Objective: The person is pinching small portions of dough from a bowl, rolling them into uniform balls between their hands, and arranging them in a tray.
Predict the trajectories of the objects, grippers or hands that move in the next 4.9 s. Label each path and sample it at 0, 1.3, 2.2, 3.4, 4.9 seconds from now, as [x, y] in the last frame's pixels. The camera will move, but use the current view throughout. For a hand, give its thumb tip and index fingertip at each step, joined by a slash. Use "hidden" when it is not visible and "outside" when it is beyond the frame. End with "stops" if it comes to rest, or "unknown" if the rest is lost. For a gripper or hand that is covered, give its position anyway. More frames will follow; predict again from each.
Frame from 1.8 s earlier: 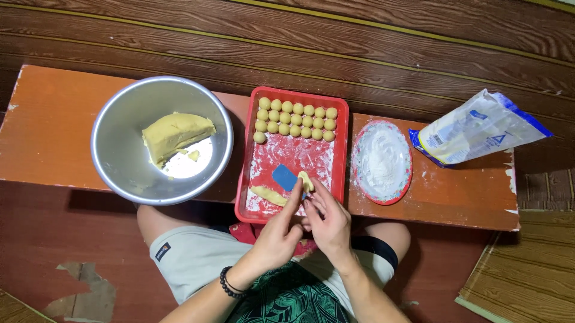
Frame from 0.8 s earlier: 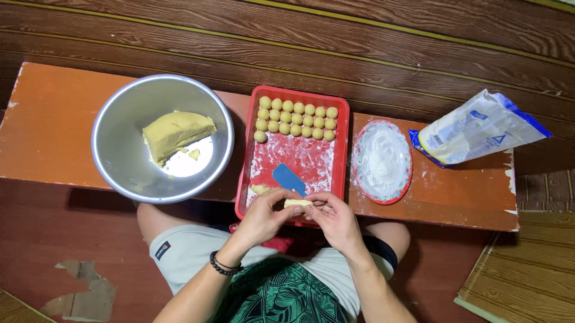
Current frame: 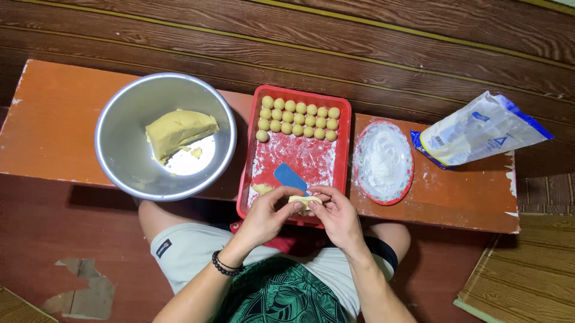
left hand: [302, 203]/[305, 193] [304, 212]/[304, 196] [290, 199]/[295, 187] [291, 197]/[295, 191] [287, 200]/[287, 185]
right hand: [311, 203]/[310, 186] [308, 211]/[306, 199] [315, 200]/[311, 188] [316, 202]/[314, 194] [319, 205]/[318, 185]

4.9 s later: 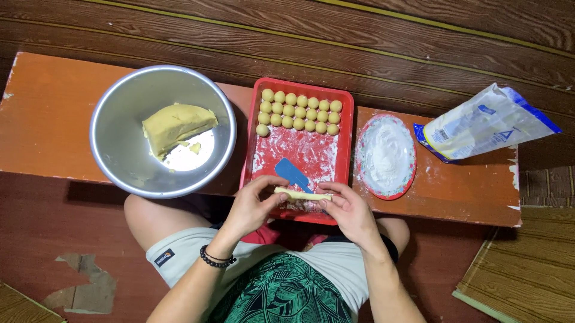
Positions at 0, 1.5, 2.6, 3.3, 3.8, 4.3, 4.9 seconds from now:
left hand: [289, 197]/[288, 183] [307, 199]/[311, 187] [302, 206]/[307, 195] [301, 209]/[306, 195] [296, 204]/[293, 191] [291, 194]/[291, 178] [305, 204]/[300, 186]
right hand: [321, 202]/[320, 182] [309, 197]/[313, 181] [313, 209]/[309, 195] [317, 207]/[316, 189] [329, 198]/[325, 187] [331, 197]/[325, 189] [312, 201]/[313, 190]

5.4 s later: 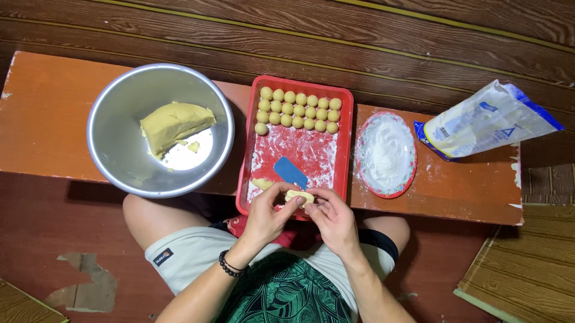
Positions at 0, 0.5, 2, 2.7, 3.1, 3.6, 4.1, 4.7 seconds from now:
small piece of yellow dough: [300, 197] [303, 196] [306, 192] [310, 198] [309, 196] [308, 206] [313, 195] [299, 195]
left hand: [302, 199]/[300, 189] [305, 201]/[305, 192] [311, 202]/[305, 188] [313, 204]/[310, 190] [311, 203]/[312, 192] [307, 207]/[310, 195] [305, 201]/[310, 190] [307, 200]/[302, 193]
right hand: [308, 205]/[308, 189] [310, 204]/[310, 188] [311, 200]/[314, 179] [314, 203]/[312, 187] [315, 205]/[313, 189] [317, 206]/[313, 192] [318, 196]/[321, 186] [310, 215]/[312, 187]

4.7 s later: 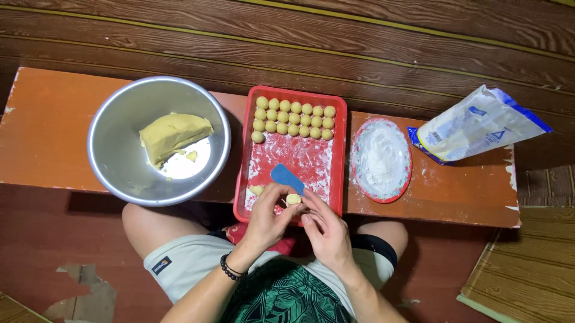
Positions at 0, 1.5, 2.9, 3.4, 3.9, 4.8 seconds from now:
left hand: [301, 204]/[296, 197] [272, 192]/[310, 177] [277, 193]/[311, 183] [298, 211]/[324, 203] [278, 192]/[316, 183] [280, 197]/[312, 185]
right hand: [304, 219]/[306, 191] [254, 257]/[257, 193] [255, 284]/[239, 242] [273, 250]/[259, 203] [258, 280]/[249, 229] [273, 254]/[266, 198]

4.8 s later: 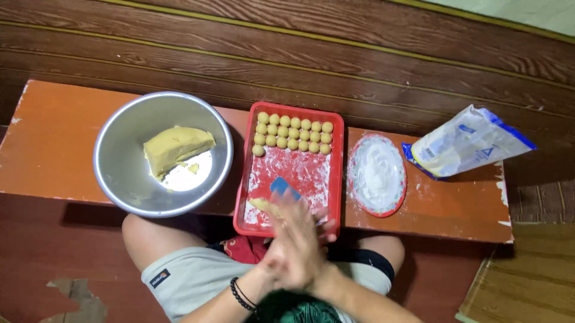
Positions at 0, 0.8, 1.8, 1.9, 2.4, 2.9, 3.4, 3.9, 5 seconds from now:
left hand: [282, 211]/[312, 200] [279, 203]/[310, 191] [274, 206]/[315, 201] [276, 206]/[314, 202] [291, 219]/[308, 209] [264, 236]/[277, 202] [277, 194]/[305, 185] [290, 215]/[313, 204] [279, 198]/[305, 187]
right hand: [275, 265]/[268, 211] [265, 268]/[263, 220] [270, 249]/[276, 206] [266, 263]/[266, 217] [286, 227]/[292, 193] [269, 247]/[273, 202] [272, 238]/[280, 191] [273, 221]/[275, 184] [267, 245]/[266, 204]

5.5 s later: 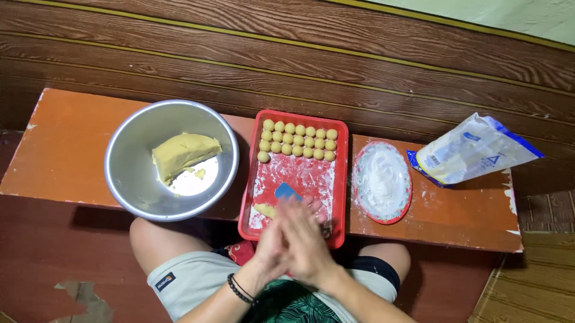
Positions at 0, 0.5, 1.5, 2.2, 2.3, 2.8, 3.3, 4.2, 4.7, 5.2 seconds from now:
small piece of yellow dough: hidden [314, 223] hidden hidden hidden hidden [314, 215] [302, 220] hidden hidden
left hand: [281, 204]/[311, 198] [316, 223]/[328, 214] [307, 225]/[324, 214] [299, 210]/[318, 203] [286, 205]/[310, 190] [289, 208]/[311, 202] [298, 207]/[317, 201] [286, 204]/[309, 203] [276, 205]/[309, 199] [281, 201]/[312, 200]
right hand: [279, 250]/[277, 205] [323, 200]/[322, 173] [297, 225]/[305, 187] [299, 222]/[303, 183] [278, 251]/[278, 208] [287, 226]/[291, 188] [338, 189]/[334, 151] [314, 194]/[309, 164] [268, 250]/[264, 208] [283, 234]/[281, 193]

